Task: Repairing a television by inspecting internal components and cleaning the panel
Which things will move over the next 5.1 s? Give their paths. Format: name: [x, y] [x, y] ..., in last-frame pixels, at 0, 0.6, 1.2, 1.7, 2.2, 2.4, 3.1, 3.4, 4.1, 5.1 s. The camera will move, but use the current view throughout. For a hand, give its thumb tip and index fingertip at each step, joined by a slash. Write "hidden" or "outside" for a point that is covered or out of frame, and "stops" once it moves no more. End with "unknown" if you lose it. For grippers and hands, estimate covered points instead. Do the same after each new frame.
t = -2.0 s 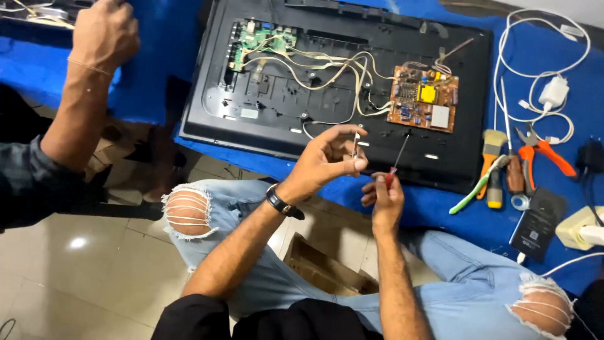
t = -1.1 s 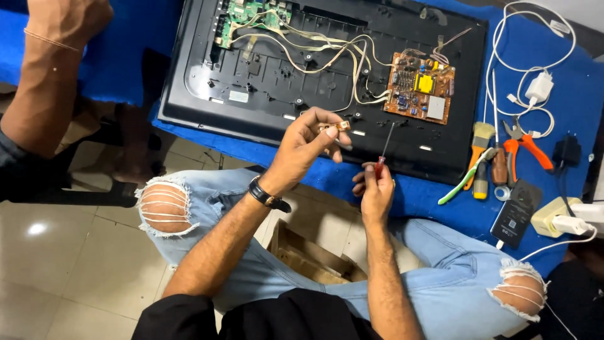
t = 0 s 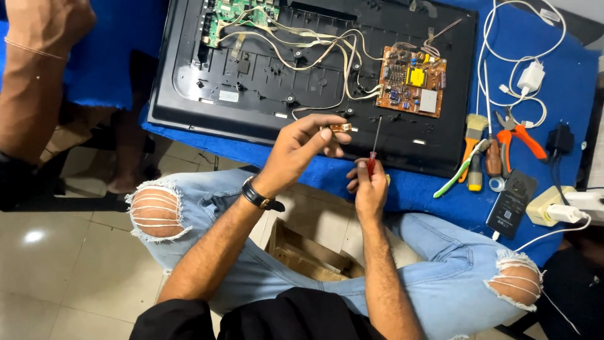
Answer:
red-handled screwdriver: [374, 153] [373, 153] [374, 150] [378, 149] [493, 149] [544, 107] [467, 99] [468, 90] stops
small sensor board on a grey cable: [338, 127] [345, 141] [342, 153] [356, 158] [367, 183] stops
left hand: [328, 131]/[342, 118] [341, 142]/[349, 132] [338, 150]/[341, 148] [341, 160]/[342, 142] [338, 177]/[343, 162] [335, 175]/[345, 163] [337, 170]/[346, 158] stops
right hand: [362, 165]/[356, 165] [362, 165]/[357, 164] [365, 159]/[355, 159] [374, 162]/[381, 145] [489, 150]/[493, 130] [523, 108]/[531, 97] [463, 98]/[460, 99] [461, 97]/[457, 86] [466, 87]/[462, 82] [466, 93]/[462, 84]

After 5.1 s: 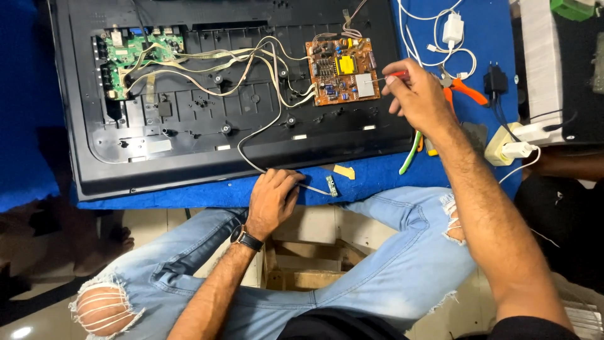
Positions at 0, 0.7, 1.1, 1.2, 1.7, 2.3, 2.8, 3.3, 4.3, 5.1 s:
red-handled screwdriver: [394, 76] [394, 81] [336, 171] [319, 193] [309, 198] [310, 193] [309, 192] [308, 191] [44, 94] [83, 93]
left hand: [297, 189]/[302, 177] [294, 190]/[299, 177] [298, 197]/[295, 173] [308, 208]/[306, 178] [305, 211]/[305, 210] [303, 207]/[300, 209] [303, 205]/[300, 209] [304, 210]/[301, 204] [69, 104]/[49, 103] [89, 109]/[88, 112]
right hand: [392, 83]/[387, 74] [389, 88]/[383, 79] [334, 181]/[327, 177] [318, 204]/[309, 198] [313, 206]/[306, 194] [318, 200]/[314, 190] [317, 198]/[313, 189] [315, 196]/[309, 184] [338, 187]/[334, 168] [341, 193]/[337, 177]

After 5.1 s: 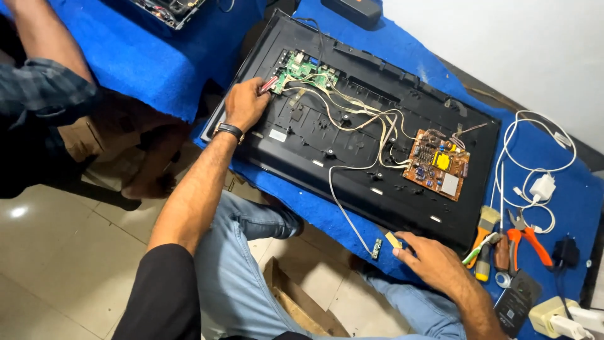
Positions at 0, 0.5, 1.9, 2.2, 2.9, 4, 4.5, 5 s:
red-handled screwdriver: [268, 85] [268, 82] [269, 86] [272, 84] [273, 83] [276, 86] [268, 91] [290, 92]
left hand: [264, 95]/[261, 96] [262, 95]/[261, 94] [267, 95]/[267, 88] [269, 94]/[267, 87] [271, 90]/[266, 81] [271, 93]/[265, 86] [266, 98]/[262, 91] [289, 103]/[287, 99]
right hand: [400, 252]/[399, 239] [400, 253]/[398, 239] [396, 251]/[389, 228] outside outside outside unknown

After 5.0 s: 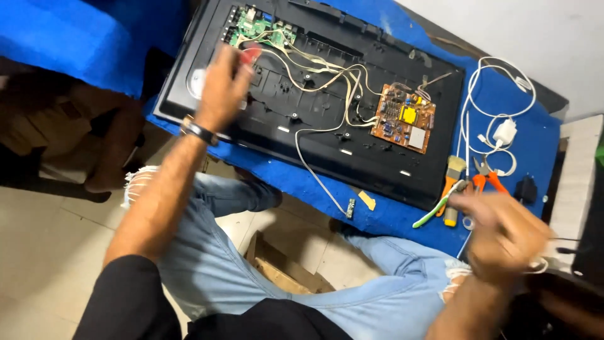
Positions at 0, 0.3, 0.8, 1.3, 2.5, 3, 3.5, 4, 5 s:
red-handled screwdriver: [248, 57] [355, 180] [405, 169] [400, 167] [401, 169] [402, 168] [400, 166] [399, 167] [432, 165]
small sensor board on a grey cable: [350, 208] [350, 208] [350, 208] [349, 201] [304, 111] [284, 120] [284, 125] [287, 127] [292, 137]
left hand: [249, 69]/[245, 65] [342, 185]/[345, 176] [331, 200]/[339, 181] [335, 192]/[334, 187] [306, 117]/[308, 117] [297, 121]/[300, 115] [289, 110]/[296, 121] [295, 112]/[300, 124] [307, 135]/[311, 131]
right hand: [480, 216]/[469, 201] [351, 199]/[358, 174] [406, 176]/[411, 170] [401, 174]/[406, 167] [405, 177]/[408, 167] [403, 175]/[407, 166] [400, 174]/[403, 164] [403, 175]/[406, 165] [430, 161]/[426, 162]

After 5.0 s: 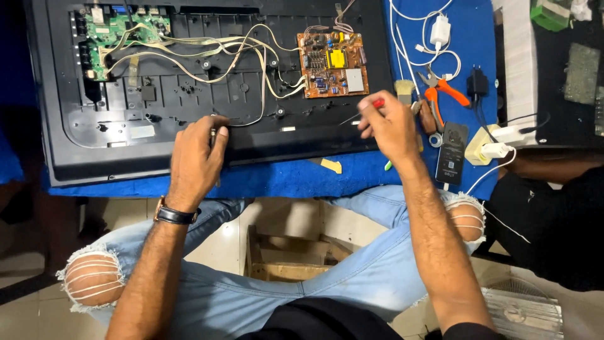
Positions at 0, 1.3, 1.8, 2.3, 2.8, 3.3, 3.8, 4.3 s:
red-handled screwdriver: [368, 109] [358, 101] [353, 79] [356, 84] stops
small sensor board on a grey cable: [213, 135] [220, 138] [219, 134] [218, 131] [215, 130] [218, 132] [222, 130] [225, 130]
right hand: [364, 105]/[362, 107] [354, 98]/[348, 98] [338, 83]/[338, 93] [345, 89]/[339, 95] [350, 90]/[345, 94] stops

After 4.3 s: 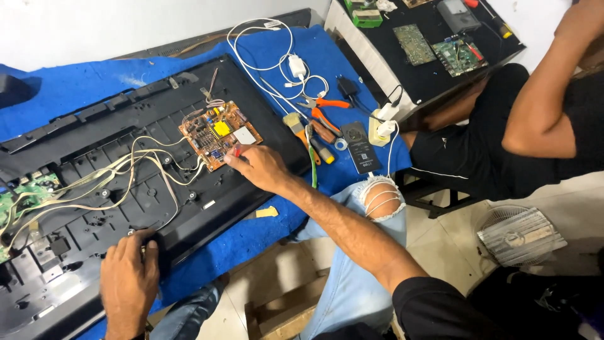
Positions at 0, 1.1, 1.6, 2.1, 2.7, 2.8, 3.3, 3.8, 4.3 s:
red-handled screwdriver: [236, 151] [258, 161] [273, 192] [265, 212] [140, 201] [129, 199] [136, 192] stops
small sensor board on a grey cable: [143, 248] hidden hidden hidden [130, 219] [121, 218] [131, 206] [132, 207] [136, 210]
green and white toothbrush: [311, 156] [311, 156] [311, 156] [311, 156] [300, 152] [296, 148] [275, 168] [240, 190] [276, 149]
left hand: [152, 245]/[150, 236] [162, 235]/[156, 233] [193, 228]/[194, 216] [270, 231]/[262, 216] [161, 195]/[154, 199] [150, 194]/[144, 199] [153, 187]/[145, 191] stops
right hand: [229, 159]/[232, 159] [253, 170]/[252, 181] [264, 199]/[257, 207] [256, 227]/[252, 227] [300, 175]/[306, 167] [308, 171]/[309, 167] [293, 185]/[297, 187] [267, 203]/[269, 208] [294, 167]/[296, 176]

